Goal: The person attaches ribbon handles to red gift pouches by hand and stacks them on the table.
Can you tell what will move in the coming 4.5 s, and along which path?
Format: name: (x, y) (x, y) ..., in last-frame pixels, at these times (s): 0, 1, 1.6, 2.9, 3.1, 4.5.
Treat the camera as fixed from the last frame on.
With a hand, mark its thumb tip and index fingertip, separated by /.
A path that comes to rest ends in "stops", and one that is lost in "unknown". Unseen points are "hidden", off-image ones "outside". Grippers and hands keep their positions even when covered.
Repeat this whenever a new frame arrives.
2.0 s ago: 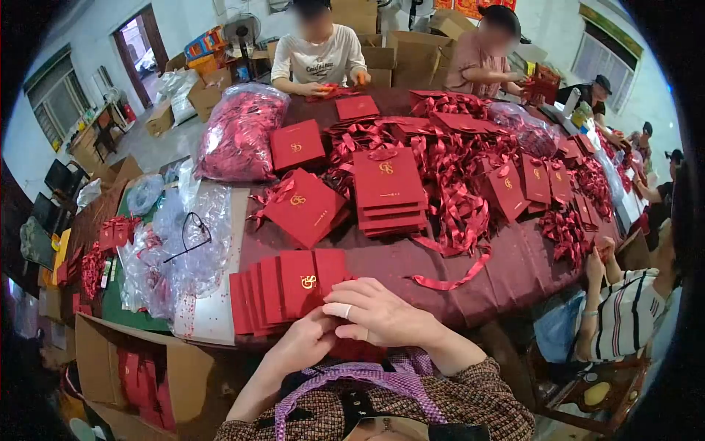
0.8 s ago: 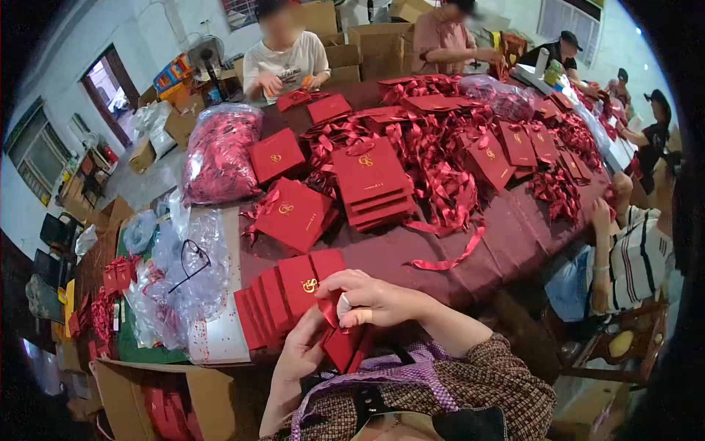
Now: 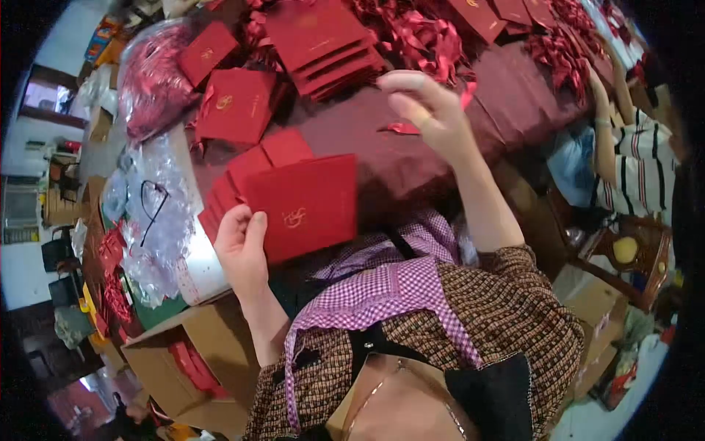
red gift pouch with gold logo: (302, 207) (306, 196) (310, 203) (309, 207) (305, 197) (313, 199)
red satin ribbon: (446, 116) (435, 98) (386, 130) (381, 133) stops
left hand: (258, 213)/(253, 211) (262, 194)/(255, 181) (278, 185)/(268, 172) (276, 182)/(270, 176) (279, 180)/(269, 171) (281, 191)/(274, 177)
right hand: (398, 99)/(386, 85) (381, 111)/(376, 104) (304, 172)/(301, 164) (299, 173)/(294, 171) (289, 162)/(292, 158) (302, 176)/(307, 167)

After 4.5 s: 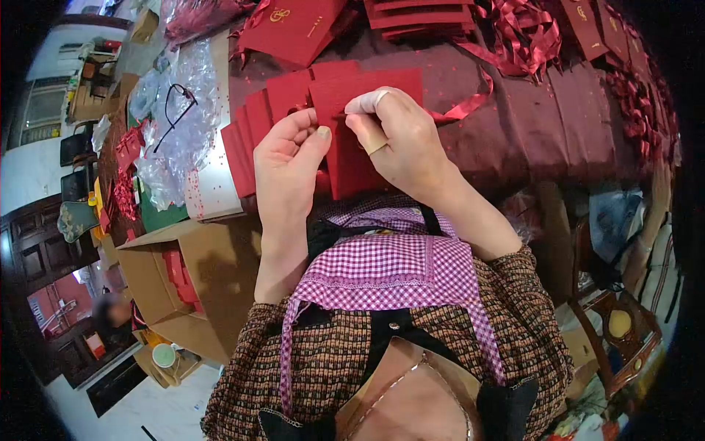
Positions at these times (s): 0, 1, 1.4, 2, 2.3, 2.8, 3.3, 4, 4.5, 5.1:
red gift pouch with gold logo: (358, 149) (361, 160) (367, 162) (361, 163) (367, 177) (367, 187) (370, 191) (388, 177) (385, 189) (393, 174)
red satin ribbon: (463, 108) (464, 118) (466, 117) (468, 117) (464, 118) (460, 117) (460, 114) (479, 100) (392, 150) (412, 137)
left hand: (323, 129)/(318, 110) (329, 130)/(326, 117) (330, 129)/(333, 122) (336, 130)/(335, 118) (339, 135)/(336, 121) (342, 137)/(339, 123) (348, 136)/(347, 121) (349, 142)/(354, 136) (345, 143)/(355, 140) (243, 121)/(237, 108)
right hand: (353, 119)/(362, 111) (358, 122)/(368, 119) (361, 120)/(364, 116) (357, 125)/(366, 121) (362, 136)/(369, 131) (366, 143)/(370, 134) (372, 141)/(369, 134) (377, 118)/(363, 108) (384, 131)/(375, 133) (398, 112)/(393, 109)

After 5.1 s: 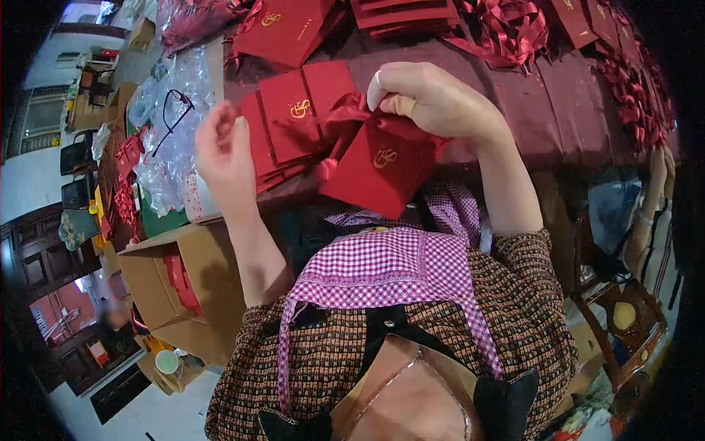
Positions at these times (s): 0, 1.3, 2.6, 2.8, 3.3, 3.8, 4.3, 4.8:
red gift pouch with gold logo: (382, 165) (373, 120) (375, 108) (375, 104) (378, 115) (394, 163) (383, 174) (398, 167)
red satin ribbon: (399, 128) (412, 93) (387, 84) (388, 81) (385, 80) (351, 109) (345, 121) (355, 128)
left hand: (236, 120)/(230, 108) (324, 116)/(323, 119) (344, 141)/(342, 123) (343, 141)/(345, 125) (349, 141)/(352, 122) (352, 149)/(356, 138) (344, 143)/(347, 139) (300, 142)/(306, 141)
right hand: (384, 105)/(379, 102) (497, 127)/(471, 105) (371, 136)/(377, 131) (375, 142)/(378, 134) (376, 135)/(387, 129) (373, 131)/(362, 120) (381, 150)/(387, 148) (389, 131)/(392, 123)

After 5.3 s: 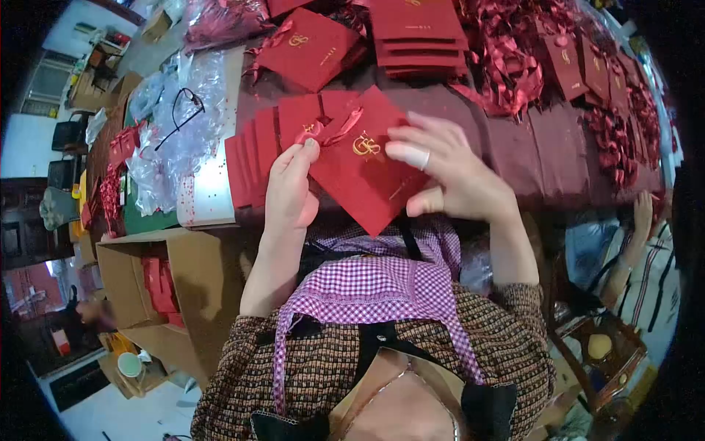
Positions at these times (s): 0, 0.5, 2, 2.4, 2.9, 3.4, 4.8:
red gift pouch with gold logo: (369, 160) (346, 163) (297, 44) (309, 45) stops
red satin ribbon: (344, 126) (302, 125) (271, 29) (283, 24) stops
red gift pouch with gold logo: (312, 116) (312, 116) (312, 116) (312, 116) (312, 116) (358, 143) (365, 172)
red satin ribbon: hidden hidden hidden (471, 91) (501, 110) (496, 112) (467, 139)
left hand: (311, 143)/(321, 144) (260, 120)/(282, 115) (274, 63)/(271, 57) (289, 123)/(266, 98) (338, 147)/(315, 104) (337, 137)/(314, 124) (341, 142)/(336, 122)
right hand: (409, 217)/(394, 149) (411, 160)/(372, 145) (330, 58)/(307, 45) (476, 92)/(475, 75) (481, 133)/(486, 121) (450, 131)/(453, 124) (362, 130)/(368, 127)

